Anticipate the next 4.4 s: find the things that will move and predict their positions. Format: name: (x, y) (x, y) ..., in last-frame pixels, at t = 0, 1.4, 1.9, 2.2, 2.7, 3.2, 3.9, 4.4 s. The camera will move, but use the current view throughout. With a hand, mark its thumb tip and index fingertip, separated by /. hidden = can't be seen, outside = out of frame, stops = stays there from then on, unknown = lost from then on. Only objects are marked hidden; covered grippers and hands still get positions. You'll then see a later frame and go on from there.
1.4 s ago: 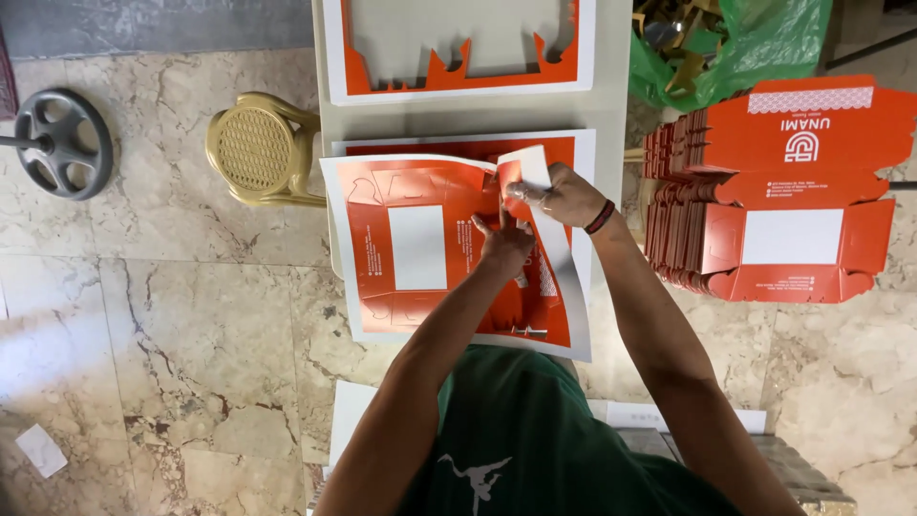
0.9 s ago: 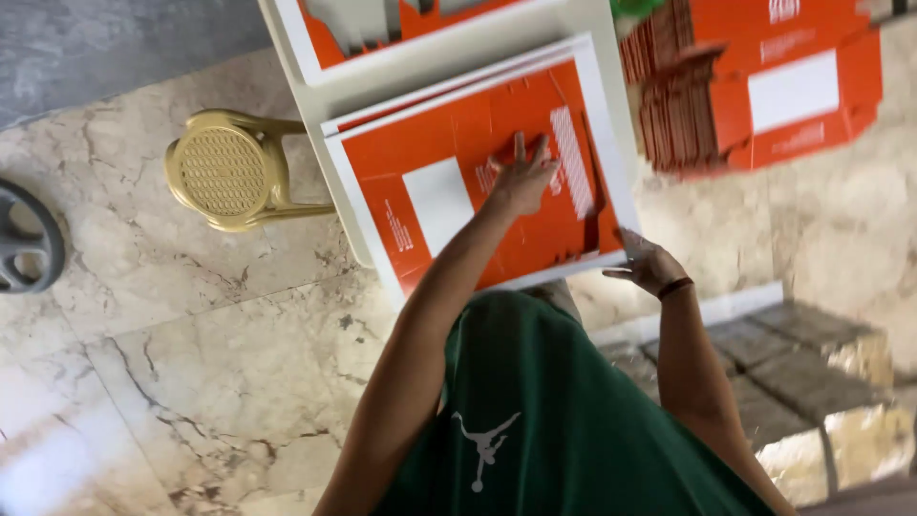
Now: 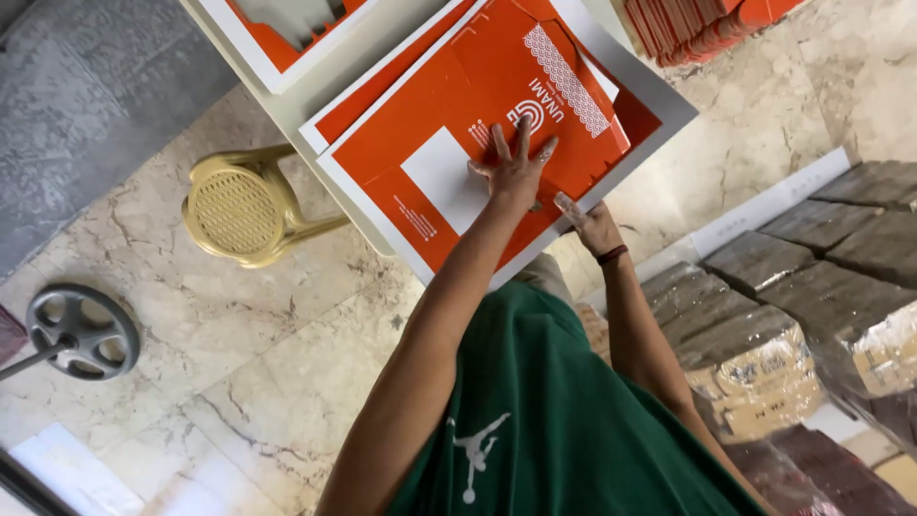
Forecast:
orange UNAMI die-cut box blanks: (487, 151) (496, 133) (496, 143) (498, 137) (498, 136) (511, 174) (460, 137) (475, 162)
left hand: (525, 197)/(553, 146) (479, 242)/(486, 173) (459, 234)/(488, 179) (454, 235)/(478, 175) (460, 195)/(455, 149) (461, 127)/(436, 106) (442, 235)/(453, 227) (554, 250)/(552, 232)
right hand: (560, 206)/(562, 199) (548, 238)/(528, 234) (501, 261)/(499, 250) (491, 262)/(500, 257) (488, 279)/(498, 259) (508, 253)/(514, 281) (615, 81)/(639, 32) (631, 162)/(624, 179)

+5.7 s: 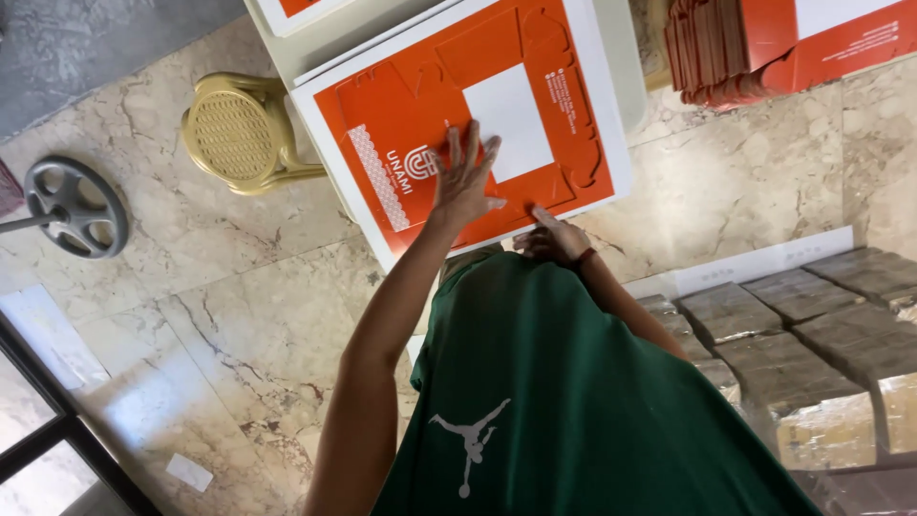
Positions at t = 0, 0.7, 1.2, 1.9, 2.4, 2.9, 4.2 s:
orange UNAMI die-cut box blanks: (461, 140) (466, 143) (466, 158) (472, 144) (464, 160) (471, 150) (474, 150)
left hand: (506, 206)/(496, 139) (488, 217)/(488, 149) (477, 208)/(495, 150) (489, 211)/(484, 145) (404, 209)/(363, 186) (399, 229)/(377, 230) (345, 179)/(305, 174)
right hand: (540, 207)/(536, 211) (513, 221)/(517, 207) (503, 209)/(507, 237) (519, 229)/(524, 224) (537, 249)/(540, 264) (585, 108)/(613, 88) (585, 7)/outside

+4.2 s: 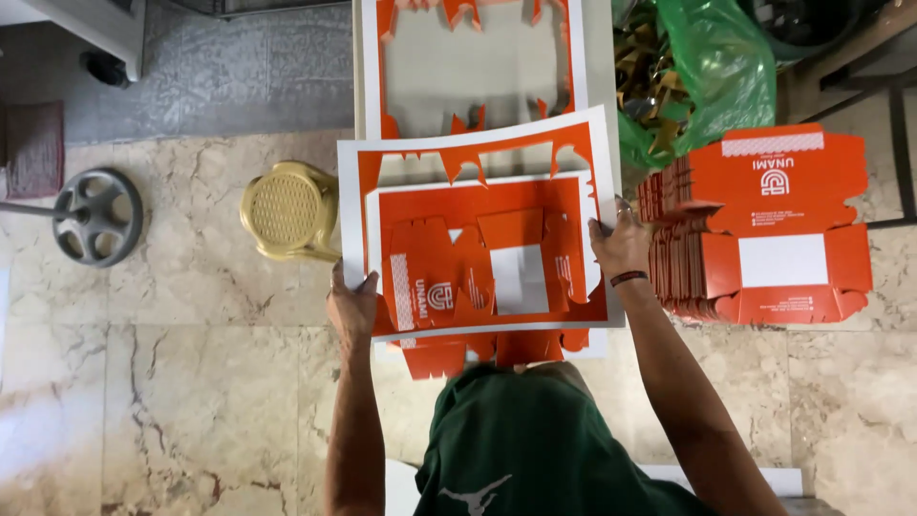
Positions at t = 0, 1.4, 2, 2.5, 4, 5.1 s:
orange UNAMI die-cut box blanks: (484, 287) (484, 287) (484, 287) (488, 275) (624, 259) (757, 221)
orange and white cardboard offcut frame: (480, 229) (471, 69) (475, 62) stops
left hand: (374, 274)/(343, 260) (412, 167)/(412, 142) (436, 136)/(433, 107) (527, 200)/(531, 185) (551, 182)/(562, 162) (689, 171)/(673, 144)
right hand: (591, 219)/(613, 211) (534, 144)/(532, 92) (493, 165)/(495, 134) (476, 305)/(466, 303) (694, 342)/(693, 345) (753, 299)/(750, 314)

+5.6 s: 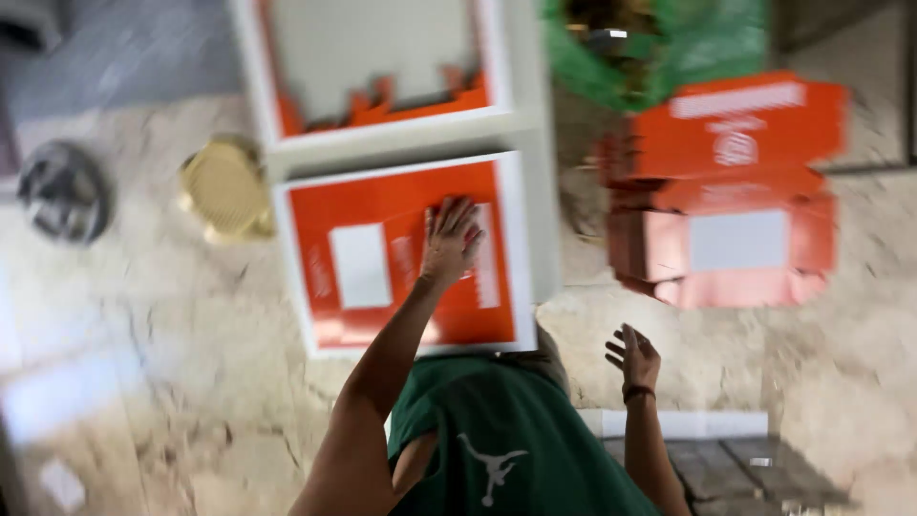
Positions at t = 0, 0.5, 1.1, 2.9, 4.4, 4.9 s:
orange UNAMI printed sheets with white border: (404, 258) (421, 256) (419, 258) (399, 270) (392, 271) (389, 272)
left hand: (482, 229)/(480, 205) (320, 205)/(299, 180) (315, 201)/(300, 184) (291, 333)/(310, 307) (464, 315)/(424, 263) (472, 310)/(445, 252)
right hand: (624, 322)/(624, 326) (536, 336)/(548, 330) (533, 335)/(546, 334) (516, 336)/(531, 338) (495, 355)/(496, 329) (474, 349)/(483, 350)

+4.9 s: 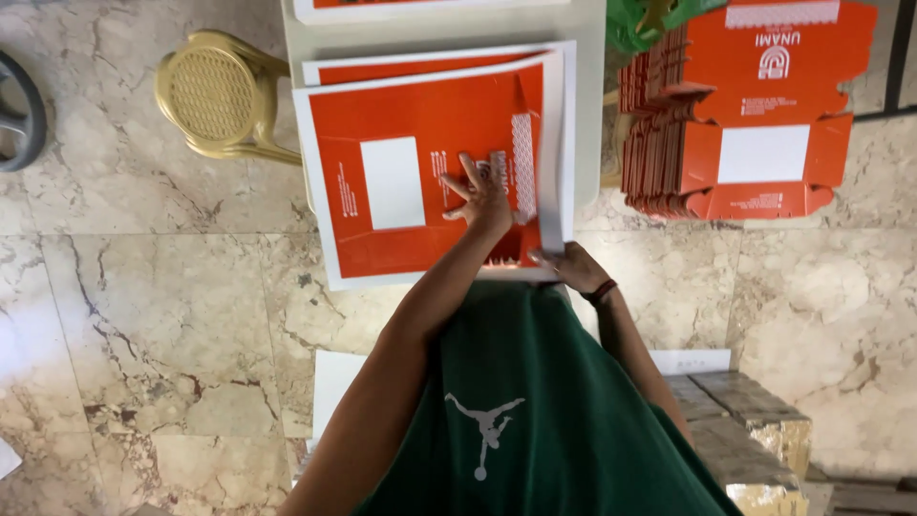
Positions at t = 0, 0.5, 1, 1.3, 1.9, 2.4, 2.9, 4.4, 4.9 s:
orange UNAMI printed sheets with white border: (436, 175) (442, 181) (435, 180) (442, 186) (436, 178) (448, 182) (447, 177) (453, 181) (455, 186)
left hand: (516, 219)/(494, 156) (477, 186)/(506, 138) (472, 191)/(510, 145) (469, 194)/(503, 155) (446, 253)/(488, 203) (459, 237)/(502, 196) (422, 234)/(466, 197) (368, 226)/(412, 180) (409, 159)/(412, 110)
right hand: (530, 248)/(531, 255) (560, 89)/(555, 104) (513, 98)/(529, 124) (572, 213)/(570, 223) (473, 261)/(471, 255) (484, 260)/(494, 244) (472, 271)/(470, 251) (365, 286)/(387, 286) (380, 294)/(402, 294)

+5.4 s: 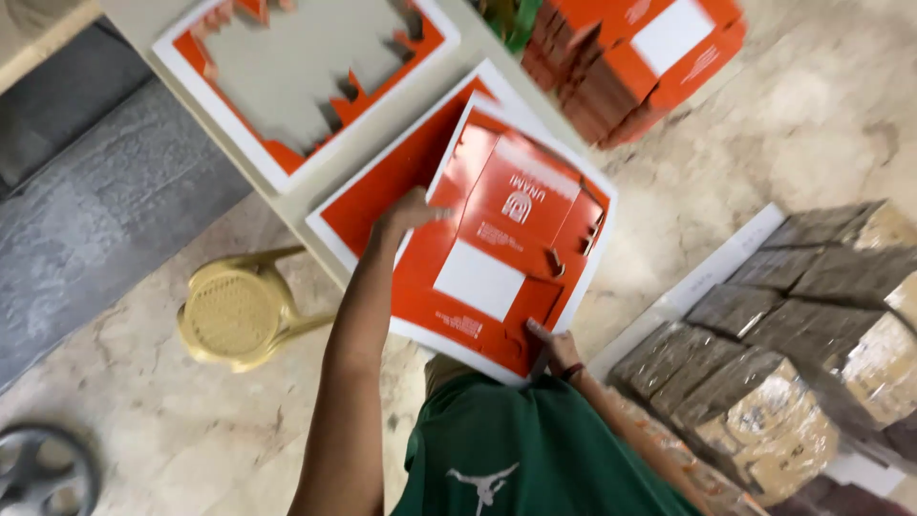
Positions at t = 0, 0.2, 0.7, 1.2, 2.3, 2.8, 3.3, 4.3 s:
orange UNAMI printed sheets with white border: (494, 247) (498, 233) (443, 230) (451, 243) (448, 233) (451, 231) (467, 219) (479, 217)
left hand: (462, 217)/(432, 202) (444, 221)/(420, 213) (475, 308)/(475, 314) (543, 271)/(533, 253) (490, 222)/(486, 196) (409, 345)/(379, 342) (485, 276)/(454, 232) (499, 240)/(482, 200)
right hand: (524, 311)/(529, 328) (540, 304)/(545, 311) (527, 135)/(537, 88) (577, 215)/(579, 234) (588, 213)/(581, 241) (507, 269)/(519, 275) (502, 253)/(511, 278) (515, 249)/(524, 286)

